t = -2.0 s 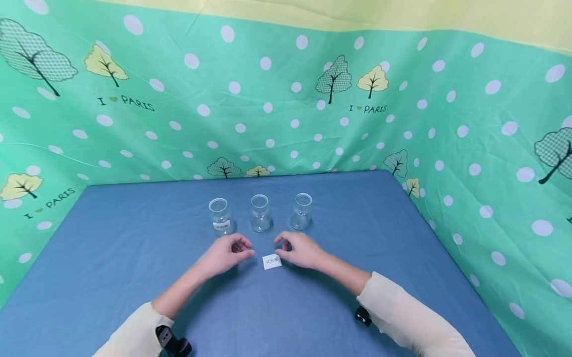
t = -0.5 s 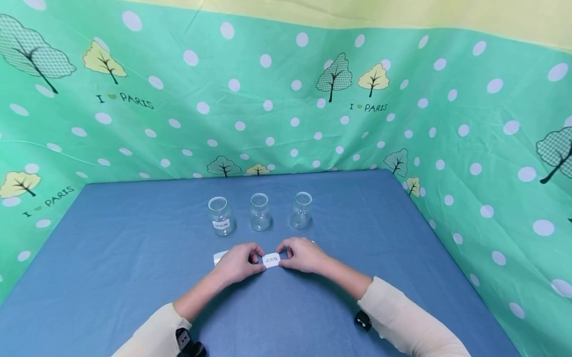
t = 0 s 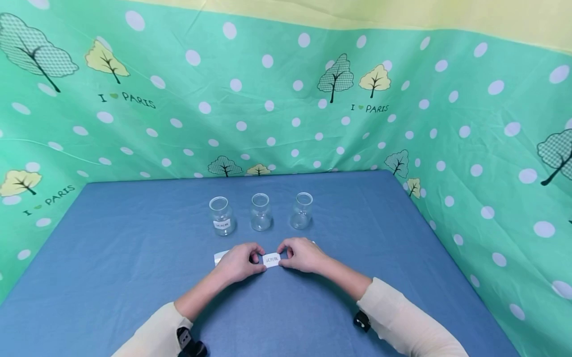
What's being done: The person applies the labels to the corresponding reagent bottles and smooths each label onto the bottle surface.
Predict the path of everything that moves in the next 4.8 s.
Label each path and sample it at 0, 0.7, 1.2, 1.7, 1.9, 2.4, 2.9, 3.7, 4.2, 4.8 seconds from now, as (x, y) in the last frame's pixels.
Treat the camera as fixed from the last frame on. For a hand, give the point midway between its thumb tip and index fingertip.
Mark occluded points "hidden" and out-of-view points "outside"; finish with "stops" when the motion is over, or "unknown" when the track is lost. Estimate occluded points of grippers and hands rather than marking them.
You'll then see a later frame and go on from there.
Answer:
white handwritten label: (272, 260) (271, 258) (271, 257) (270, 245) stops
left hand: (261, 264) (261, 264) (261, 263) (260, 258) (259, 255) (257, 250) (257, 248) (257, 251) stops
right hand: (274, 261) (273, 260) (273, 260) (274, 247) (274, 246) (273, 247) (273, 248) (271, 242) stops

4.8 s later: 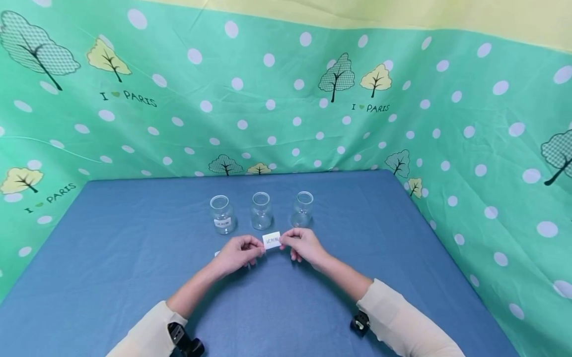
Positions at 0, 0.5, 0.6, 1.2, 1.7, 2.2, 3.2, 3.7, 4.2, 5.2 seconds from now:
white handwritten label: (272, 240) (271, 239) (271, 239) (272, 238) (270, 241) (269, 243) (275, 237) (280, 232) (284, 228) (283, 228)
right hand: (276, 242) (277, 239) (276, 240) (267, 247) (265, 250) (268, 249) (278, 237) (284, 231) (289, 227) (288, 228)

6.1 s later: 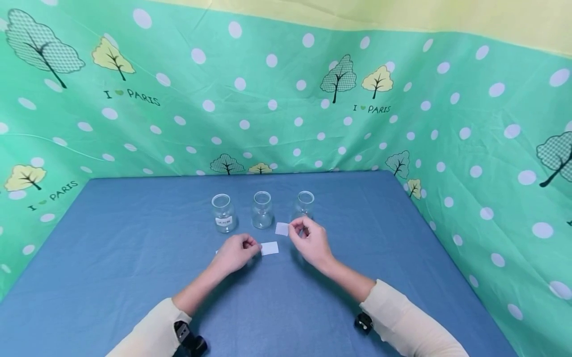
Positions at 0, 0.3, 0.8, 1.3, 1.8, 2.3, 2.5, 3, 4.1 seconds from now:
white handwritten label: (282, 229) (280, 228) (275, 227) (272, 231) (271, 233) (272, 231) (271, 231) (272, 233) (267, 230)
left hand: (254, 249) (256, 244) (261, 237) (263, 236) (262, 235) (259, 236) (259, 236) (260, 236) (255, 233)
right hand: (287, 229) (285, 228) (280, 231) (275, 235) (273, 240) (272, 241) (278, 234) (277, 228) (271, 230)

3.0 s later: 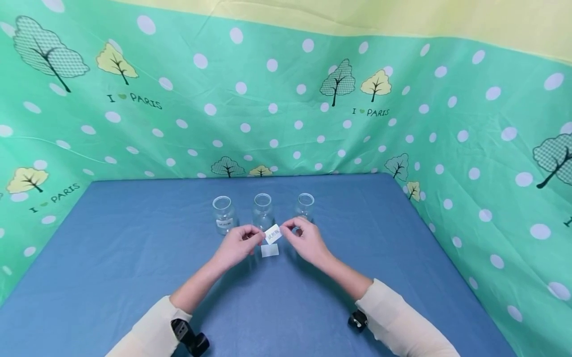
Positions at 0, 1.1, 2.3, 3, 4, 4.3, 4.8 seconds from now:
white handwritten label: (273, 234) (268, 231) (265, 221) stops
left hand: (260, 238) (256, 234) (253, 224) stops
right hand: (277, 230) (272, 231) (267, 223) (268, 221) (268, 214) stops

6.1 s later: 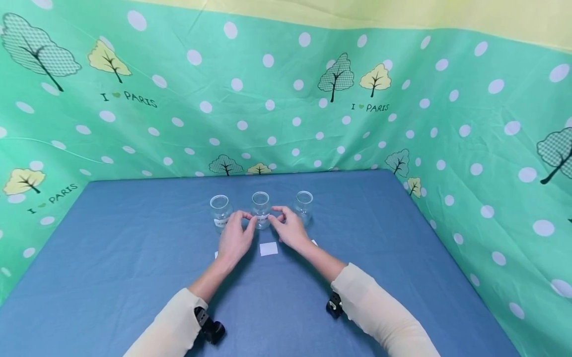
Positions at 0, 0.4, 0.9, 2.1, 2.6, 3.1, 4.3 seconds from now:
left hand: (249, 219) (249, 223) (260, 229) (299, 250) stops
right hand: (266, 213) (268, 218) (281, 225) (313, 242) (312, 246) stops

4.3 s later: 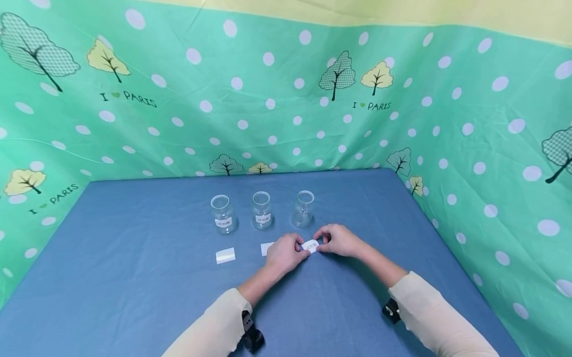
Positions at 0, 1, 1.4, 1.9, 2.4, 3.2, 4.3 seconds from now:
white handwritten label: (310, 246) (309, 245) (309, 243) (312, 242) (310, 239) (304, 234) (304, 231)
left hand: (303, 250) (301, 250) (301, 249) (301, 246) (298, 242) (291, 238) (290, 234)
right hand: (312, 247) (310, 245) (310, 242) (311, 239) (310, 236) (310, 229) (306, 222)

